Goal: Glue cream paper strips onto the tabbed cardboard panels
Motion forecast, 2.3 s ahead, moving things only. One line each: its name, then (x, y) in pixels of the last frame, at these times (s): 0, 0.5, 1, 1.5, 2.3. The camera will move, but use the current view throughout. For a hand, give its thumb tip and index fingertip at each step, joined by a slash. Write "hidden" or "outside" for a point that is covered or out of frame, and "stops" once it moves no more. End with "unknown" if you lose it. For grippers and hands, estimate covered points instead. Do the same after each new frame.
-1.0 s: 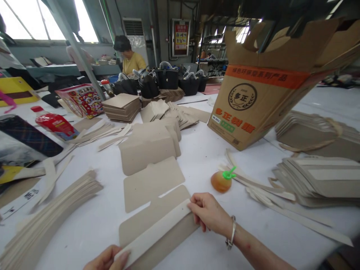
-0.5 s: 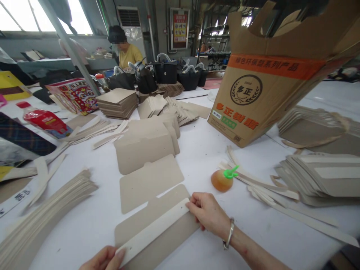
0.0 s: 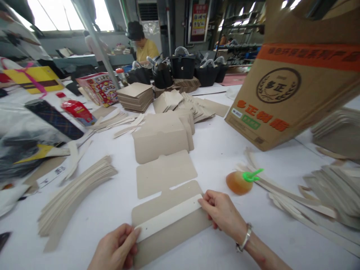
left hand: (144, 227)/(136, 247) (141, 227)/(136, 240) (140, 225)/(136, 240) (142, 224)/(137, 242) (142, 226)/(137, 244)

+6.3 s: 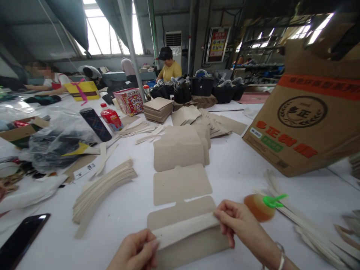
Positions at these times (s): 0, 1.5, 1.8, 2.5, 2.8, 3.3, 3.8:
narrow cream paper strip: (187, 228) (178, 211) stops
right hand: (212, 209)/(217, 220) (208, 198)/(212, 205) (208, 198)/(212, 205) (211, 194)/(214, 199) (208, 181)/(211, 179) (200, 171)/(203, 174) (196, 175)/(198, 176)

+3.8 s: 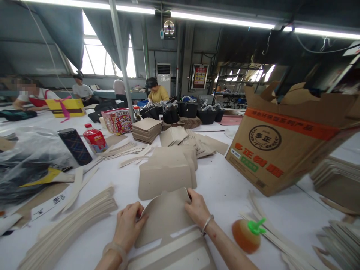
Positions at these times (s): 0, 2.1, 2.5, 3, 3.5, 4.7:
tabbed cardboard panel: (165, 217) hidden hidden outside outside outside

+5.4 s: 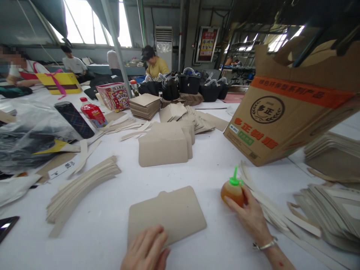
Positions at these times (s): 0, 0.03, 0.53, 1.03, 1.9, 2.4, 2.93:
amber glue bottle with green nozzle: (232, 194) (234, 195) (241, 219) (221, 223) (216, 219) (221, 219) (207, 209)
right hand: (228, 196)/(233, 186) (229, 198)/(233, 185) (244, 219)/(244, 200) (216, 228)/(222, 204) (212, 226)/(216, 203) (215, 224)/(220, 202) (207, 207)/(204, 196)

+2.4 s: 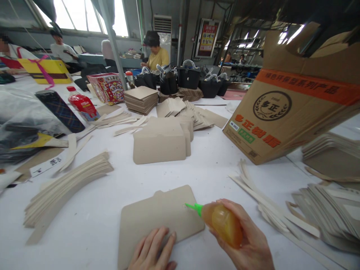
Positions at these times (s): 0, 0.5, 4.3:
amber glue bottle with green nozzle: (222, 223) (207, 212) hidden
right hand: (215, 228)/(222, 205) (207, 210)/(203, 197) unknown

